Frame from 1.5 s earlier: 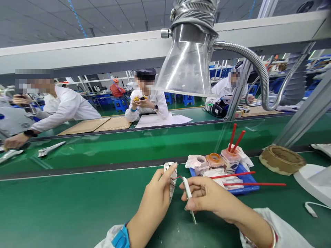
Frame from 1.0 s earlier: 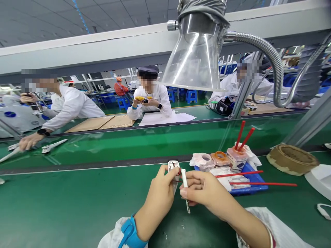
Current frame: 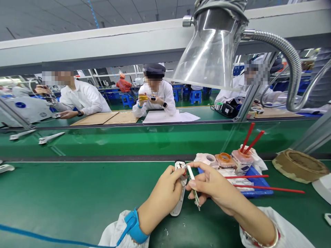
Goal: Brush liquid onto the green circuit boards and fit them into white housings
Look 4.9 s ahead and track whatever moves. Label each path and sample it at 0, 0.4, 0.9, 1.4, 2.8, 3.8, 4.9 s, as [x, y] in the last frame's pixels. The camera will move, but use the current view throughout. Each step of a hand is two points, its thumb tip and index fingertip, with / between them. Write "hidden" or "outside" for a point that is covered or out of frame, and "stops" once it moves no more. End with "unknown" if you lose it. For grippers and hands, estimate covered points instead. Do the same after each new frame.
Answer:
white plastic housing: [179, 189] [179, 190] [177, 197] [175, 187] [177, 192] [177, 189] [181, 200]
green circuit board with display: [193, 185] [194, 186] [195, 183] [195, 184] [199, 182] [192, 185] [190, 186]
left hand: [179, 180]/[189, 175] [180, 180]/[191, 173] [182, 184]/[191, 173] [178, 171]/[185, 164] [178, 169]/[182, 162] [176, 174]/[186, 166] [185, 187]/[193, 173]
right hand: [189, 181]/[187, 167] [187, 182]/[186, 167] [191, 174]/[186, 169] [189, 178]/[189, 182] [193, 175]/[190, 181] [186, 182]/[187, 163] [184, 183]/[182, 165]

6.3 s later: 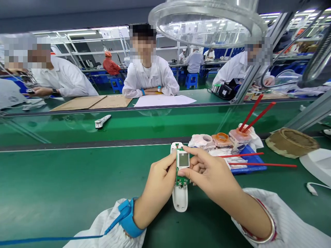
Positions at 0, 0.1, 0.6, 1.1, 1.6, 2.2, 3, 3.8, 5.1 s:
white plastic housing: [179, 186] [182, 186] [183, 181] [182, 181] [180, 176] [182, 176] [183, 181] [178, 170] [178, 120]
green circuit board with display: [183, 166] [184, 166] [184, 163] [183, 165] [181, 166] [182, 169] [183, 173] [176, 163] [182, 115]
left hand: [178, 161]/[185, 161] [178, 159]/[181, 147] [177, 157]/[176, 143] [180, 159]/[177, 143] [185, 161]/[180, 146] [185, 163]/[173, 141] [187, 166]/[179, 145] [179, 154]/[170, 143] [186, 114]/[184, 113]
right hand: [182, 170]/[180, 151] [183, 169]/[180, 149] [183, 166]/[181, 147] [183, 168]/[180, 149] [182, 167]/[182, 148] [185, 159]/[176, 144] [183, 160]/[173, 151] [173, 161]/[172, 165] [255, 158]/[245, 155]

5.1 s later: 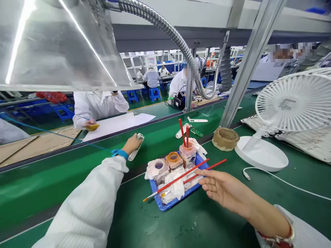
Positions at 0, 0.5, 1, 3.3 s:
white housing with wired green circuit board: [183, 131] [183, 131] hidden outside
red-handled brush: [177, 180] [180, 175] [203, 187] hidden
right hand: [200, 174]/[195, 172] [192, 164]/[191, 170] [205, 181]/[200, 193] unknown

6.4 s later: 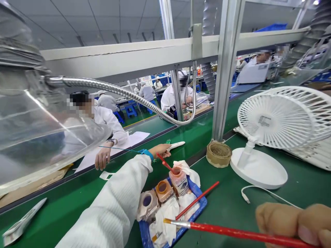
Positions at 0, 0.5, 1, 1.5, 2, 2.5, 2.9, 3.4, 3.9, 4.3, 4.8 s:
white housing with wired green circuit board: [175, 146] [150, 151] outside hidden hidden hidden hidden hidden hidden hidden [83, 225]
red-handled brush: hidden hidden hidden hidden hidden hidden [168, 244] [173, 219] [170, 220] stops
left hand: [170, 145]/[170, 146] [152, 142]/[150, 140] [88, 213]/[94, 205] outside outside outside outside outside outside outside [95, 192]/[99, 190]

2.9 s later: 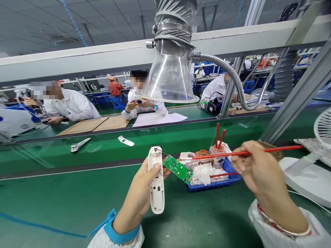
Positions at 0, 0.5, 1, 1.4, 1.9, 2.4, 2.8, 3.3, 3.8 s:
white housing with wired green circuit board: [157, 180] [162, 175] [165, 175] [170, 180] [158, 146] [192, 132] stops
red-handled brush: [241, 154] [215, 167] [212, 167] [212, 167] [212, 167] [212, 167] [209, 168] [214, 164] [242, 222]
left hand: [161, 162]/[163, 157] [166, 160]/[165, 155] [169, 164]/[166, 154] [174, 167]/[173, 158] [153, 138]/[155, 138] [182, 124]/[182, 126] [177, 139]/[175, 149] [183, 188]/[187, 186] [193, 195]/[193, 181]
right hand: [242, 147]/[246, 152] [219, 163]/[217, 167] [232, 170]/[232, 167] [214, 167]/[212, 172] [209, 168]/[207, 174] [213, 169]/[212, 175] [218, 172]/[213, 168] [209, 166]/[202, 163] [214, 209]/[211, 218]

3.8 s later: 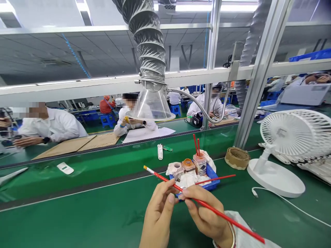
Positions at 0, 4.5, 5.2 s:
red-handled brush: [202, 203] hidden [204, 186]
left hand: [172, 192]/[174, 183] [147, 191]/[148, 195] [154, 191]/[151, 198]

